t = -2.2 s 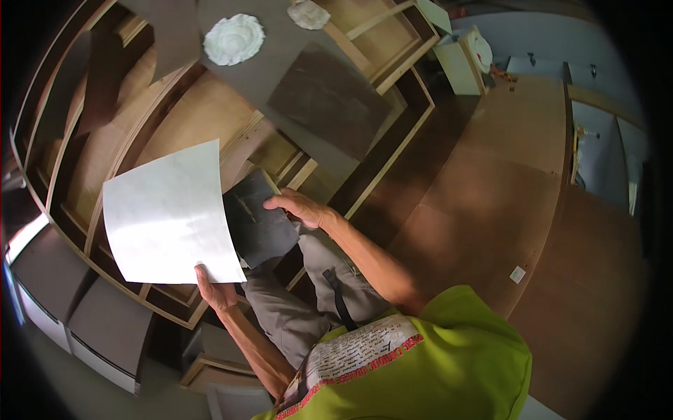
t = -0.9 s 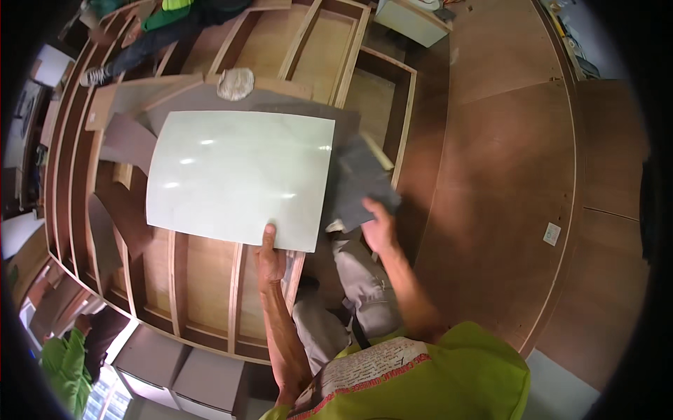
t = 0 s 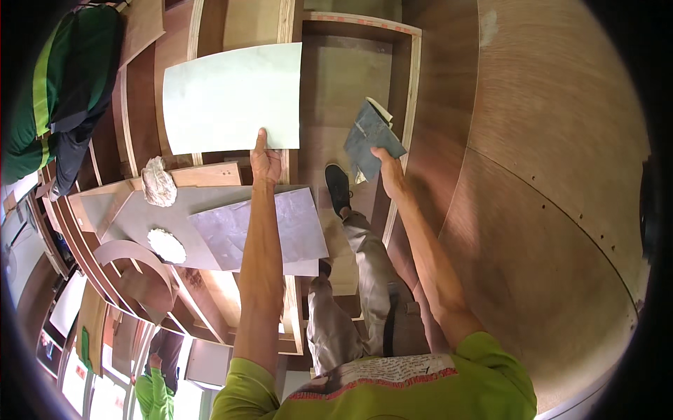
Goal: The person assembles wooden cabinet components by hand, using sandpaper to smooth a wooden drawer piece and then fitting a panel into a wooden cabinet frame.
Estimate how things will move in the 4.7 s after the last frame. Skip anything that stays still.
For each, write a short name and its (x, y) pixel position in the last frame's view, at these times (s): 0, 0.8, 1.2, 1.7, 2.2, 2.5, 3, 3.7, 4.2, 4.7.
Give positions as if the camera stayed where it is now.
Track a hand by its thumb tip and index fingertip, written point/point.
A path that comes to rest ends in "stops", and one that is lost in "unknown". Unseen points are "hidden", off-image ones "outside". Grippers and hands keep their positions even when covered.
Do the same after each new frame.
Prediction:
dark gray sandpaper: (372, 140) (339, 136) (318, 131) (299, 113) (314, 127) (313, 127) (361, 139) (355, 152) (375, 126) (318, 108)
left hand: (261, 131)/(262, 126) (282, 120)/(287, 85) (277, 122)/(289, 80) (275, 115)/(290, 79) (277, 123)/(290, 78) (278, 121)/(292, 75) (278, 117)/(290, 78) (327, 158)/(321, 148) (301, 138)/(297, 108) (273, 124)/(291, 76)
right hand: (374, 148)/(369, 149) (339, 142)/(338, 136) (311, 140)/(318, 120) (280, 121)/(302, 103) (298, 137)/(315, 121) (306, 127)/(316, 117) (385, 131)/(374, 129) (368, 196)/(360, 169) (351, 151)/(360, 139) (297, 136)/(321, 117)

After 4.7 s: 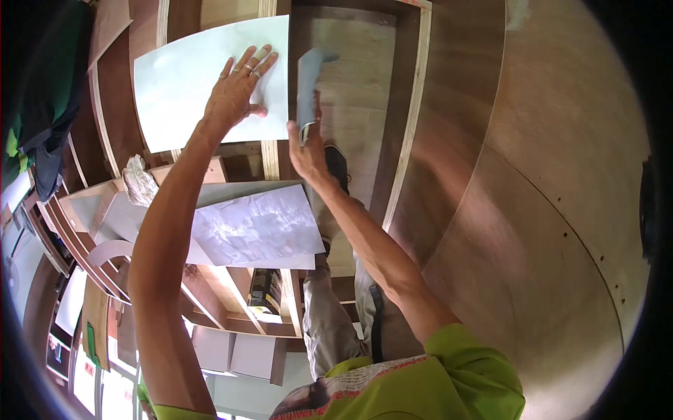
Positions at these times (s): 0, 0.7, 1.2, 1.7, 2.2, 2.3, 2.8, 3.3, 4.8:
pale glossy laminate sheet: (210, 84) (207, 73) (213, 73) (210, 69) (209, 71) (212, 75) (209, 73) (207, 76) (205, 81)
dark gray sandpaper: (310, 89) (274, 66) (273, 26) (266, 90) (263, 66) (271, 23) (270, 93) (269, 80) (274, 110)
left hand: (259, 109)/(276, 53) (258, 110)/(266, 51) (253, 109)/(259, 61) (249, 94)/(266, 52) (256, 104)/(264, 53) (254, 113)/(258, 63) (250, 101)/(262, 52) (254, 105)/(263, 50) (250, 99)/(268, 47)
right hand: (286, 124)/(314, 99) (258, 100)/(297, 56) (252, 76)/(296, 29) (255, 118)/(290, 70) (254, 91)/(294, 45) (251, 82)/(293, 35) (253, 115)/(291, 73) (252, 106)/(293, 63) (255, 129)/(294, 85)

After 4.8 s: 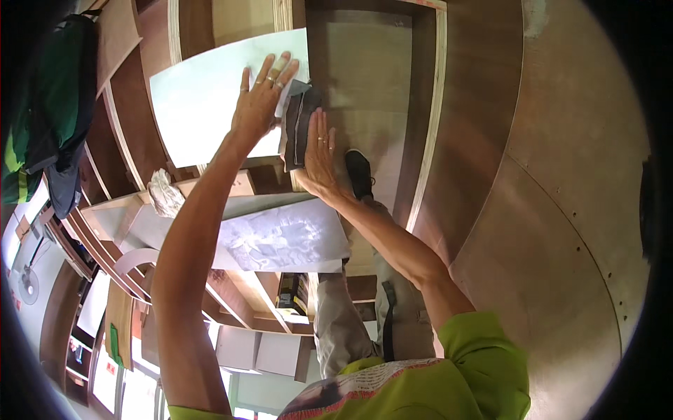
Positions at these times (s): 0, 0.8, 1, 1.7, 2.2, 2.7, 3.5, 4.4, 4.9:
pale glossy laminate sheet: (227, 98) (226, 95) (227, 96) (231, 95) (230, 104) (226, 103) (218, 293) (263, 358) (268, 353)
dark gray sandpaper: (299, 124) (297, 118) (295, 56) (301, 41) (433, 143) (434, 118) (251, 105) (176, 127) (221, 237)
left hand: (273, 113)/(289, 62) (274, 111)/(284, 65) (280, 122)/(277, 82) (281, 121)/(295, 62) (276, 132)/(239, 115) (254, 144)/(242, 142) (259, 322)/(243, 312) (303, 369)/(293, 362) (303, 361)/(297, 355)
right hand: (280, 143)/(317, 99) (282, 140)/(315, 98) (281, 93)/(316, 49) (285, 77)/(321, 41) (427, 147)/(424, 145) (413, 134)/(437, 118) (282, 70)/(283, 72) (175, 86)/(194, 78) (266, 220)/(266, 191)

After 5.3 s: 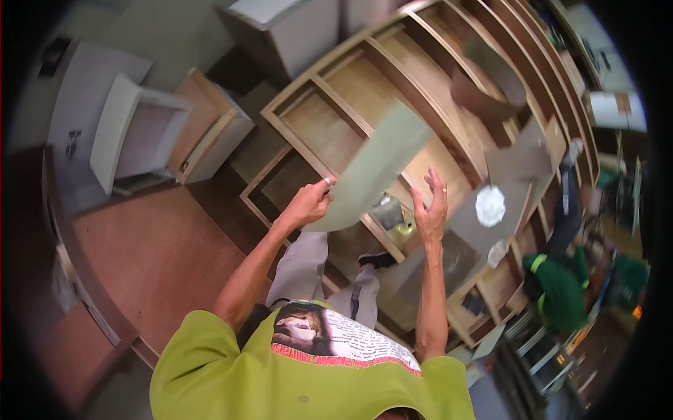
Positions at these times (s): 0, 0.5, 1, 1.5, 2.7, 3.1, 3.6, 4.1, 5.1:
pale glossy laminate sheet: (373, 168) (271, 166) (220, 160) (211, 160) (209, 151) stops
left hand: (326, 198)/(333, 186) (247, 187)/(246, 173) (252, 190)/(248, 189) (237, 174)/(243, 176) (210, 160)/(217, 156) (205, 162)/(209, 157) stops
right hand: (411, 190)/(428, 169) (295, 142)/(294, 139) (236, 133)/(234, 129) (224, 134)/(224, 130) (214, 132)/(209, 130) (222, 140)/(216, 133) (227, 145)/(235, 124) (236, 125)/(245, 110) (238, 122)/(245, 112)

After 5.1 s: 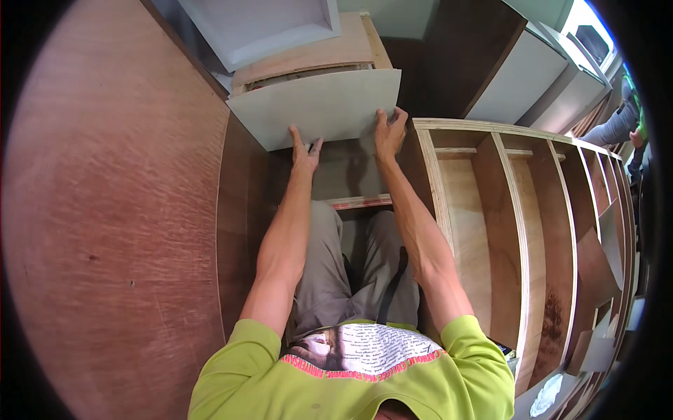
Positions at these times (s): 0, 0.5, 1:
right hand: (381, 111)/(396, 109) (381, 111)/(396, 109) (352, 121)/(379, 105)

